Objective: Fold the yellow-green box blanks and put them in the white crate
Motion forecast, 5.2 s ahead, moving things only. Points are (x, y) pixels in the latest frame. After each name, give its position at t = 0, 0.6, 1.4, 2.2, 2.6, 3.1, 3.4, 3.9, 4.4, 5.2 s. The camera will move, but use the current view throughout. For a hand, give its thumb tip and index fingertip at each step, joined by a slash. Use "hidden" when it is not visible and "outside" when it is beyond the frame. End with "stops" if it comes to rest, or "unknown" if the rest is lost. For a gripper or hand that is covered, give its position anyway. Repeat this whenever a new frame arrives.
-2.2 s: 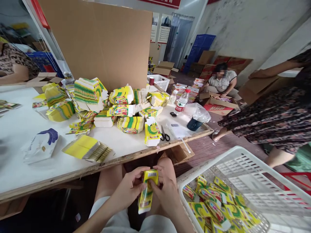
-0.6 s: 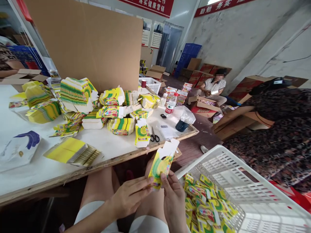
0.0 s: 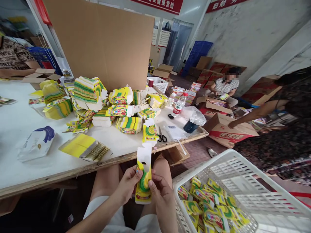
yellow-green box blank: (144, 176) (147, 187) (148, 192) (146, 191) (148, 195) hidden hidden hidden hidden hidden
yellow-green box blank: (150, 132) (150, 132) (150, 132) (150, 132) (150, 132) (151, 132) (152, 133) (150, 177) (146, 182) (151, 201)
left hand: (145, 170)/(151, 171) (147, 186)/(147, 170) (150, 188)/(153, 174) (147, 190)/(151, 174) (148, 192)/(152, 174) (152, 145)/(153, 133) (146, 147)/(153, 143) (145, 173)/(151, 160) (147, 174)/(153, 176) (151, 200)/(150, 181)
right hand: (150, 179)/(149, 176) (155, 180)/(155, 172) (156, 181)/(154, 171) (150, 182)/(151, 171) (157, 180)/(155, 176) (191, 183)/(189, 181) (173, 179)/(168, 178) (157, 181)/(156, 175) (150, 186)/(148, 184) (160, 184)/(157, 188)

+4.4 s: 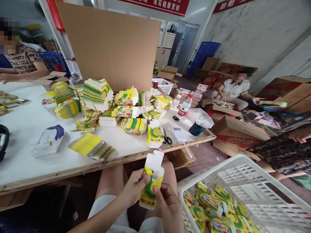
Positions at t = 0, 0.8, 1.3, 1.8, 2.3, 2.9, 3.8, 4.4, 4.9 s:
yellow-green box blank: (152, 183) (157, 202) (157, 195) (155, 193) (166, 201) hidden hidden hidden hidden
yellow-green box blank: (155, 135) (155, 135) (155, 135) (155, 135) (155, 135) (159, 135) (153, 180) (156, 180) (157, 201)
left hand: (153, 175)/(159, 178) (157, 201)/(155, 182) (156, 194)/(160, 176) (156, 193)/(158, 172) (167, 198)/(170, 178) (151, 149)/(158, 146) (150, 180)/(158, 173) (153, 180)/(149, 164) (158, 197)/(156, 177)
right hand: (155, 187)/(154, 185) (166, 186)/(162, 190) (166, 183)/(162, 175) (159, 185)/(158, 172) (172, 183)/(172, 181) (183, 187)/(178, 184) (159, 184)/(156, 181) (159, 185)/(163, 173) (165, 187)/(162, 192)

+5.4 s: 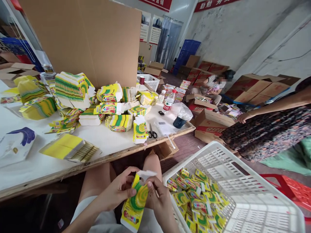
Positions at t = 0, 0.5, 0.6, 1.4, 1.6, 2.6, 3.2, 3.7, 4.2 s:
yellow-green box blank: (137, 199) (136, 191) (135, 191) (135, 192) (136, 191) (140, 195) hidden hidden hidden
yellow-green box blank: (140, 130) (140, 130) (140, 130) (140, 130) (140, 130) (140, 130) (142, 130) (158, 159) (142, 171)
left hand: (139, 191)/(142, 172) (135, 185)/(142, 172) (135, 186)/(141, 171) (138, 184)/(139, 170) (140, 186)/(141, 171) (144, 175)/(149, 173) (144, 143)/(144, 131) (140, 171)/(151, 165) (137, 169)/(145, 160)
right hand: (148, 181)/(145, 186) (143, 183)/(144, 171) (142, 183)/(143, 172) (145, 176)/(143, 170) (144, 177)/(142, 172) (149, 178)/(146, 175) (191, 182)/(189, 176) (168, 175)/(159, 170) (150, 176)/(147, 175)

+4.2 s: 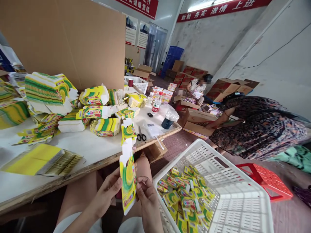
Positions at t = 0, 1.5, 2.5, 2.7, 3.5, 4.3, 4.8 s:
yellow-green box blank: (128, 178) (126, 203) (126, 198) (126, 202) (129, 200) hidden hidden
yellow-green box blank: (128, 131) (128, 131) (128, 131) (128, 131) (128, 131) (128, 132) (138, 166)
left hand: (122, 177)/(132, 165) (125, 198)/(126, 187) (124, 191)/(129, 175) (124, 192)/(129, 173) (128, 192)/(131, 174) (127, 142)/(132, 141) (126, 186)/(131, 171)
right hand: (137, 182)/(135, 181) (134, 185)/(131, 185) (132, 185)/(131, 174) (132, 188)/(130, 175) (134, 184)/(134, 179) (161, 177)/(159, 176) (139, 173)/(140, 168)

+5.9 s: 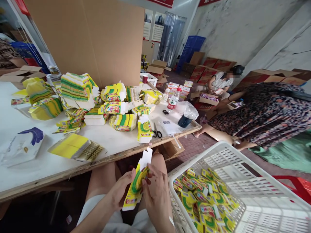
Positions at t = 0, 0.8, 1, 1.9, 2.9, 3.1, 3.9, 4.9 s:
yellow-green box blank: (138, 181) (136, 175) (141, 174) (139, 194) (141, 189) stops
left hand: (135, 167)/(144, 175) (140, 171)/(143, 173) (140, 174)/(139, 169) (139, 195)/(140, 171) (141, 185)/(143, 168) (143, 186)/(145, 169) (145, 184)/(146, 167) (142, 183)/(144, 165)
right hand: (147, 180)/(149, 167) (140, 179)/(138, 171) (141, 177)/(138, 179) (148, 178)/(146, 187) (146, 180)/(145, 165) (146, 181)/(146, 166) (146, 177)/(147, 167) (145, 177)/(143, 163)

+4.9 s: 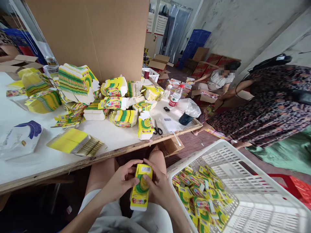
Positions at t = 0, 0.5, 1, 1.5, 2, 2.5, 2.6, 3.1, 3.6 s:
yellow-green box blank: (141, 186) (142, 183) (140, 178) (157, 185) hidden hidden hidden hidden hidden
yellow-green box blank: (145, 126) (145, 126) (145, 126) (145, 126) (146, 125) (165, 166) (166, 165) (144, 174) (142, 171)
left hand: (142, 179)/(145, 161) (142, 179)/(145, 162) (137, 171)/(142, 164) (157, 179)/(162, 172) (144, 133)/(148, 132) (147, 188)/(160, 183) (148, 189)/(161, 185) (139, 167)/(150, 163) (142, 165)/(146, 166)
right hand: (146, 174)/(143, 159) (149, 169)/(147, 164) (150, 171)/(152, 165) (169, 176)/(166, 174) (179, 173)/(175, 173) (169, 171)/(162, 170) (172, 174)/(164, 171) (149, 175)/(149, 171) (146, 174)/(145, 176)

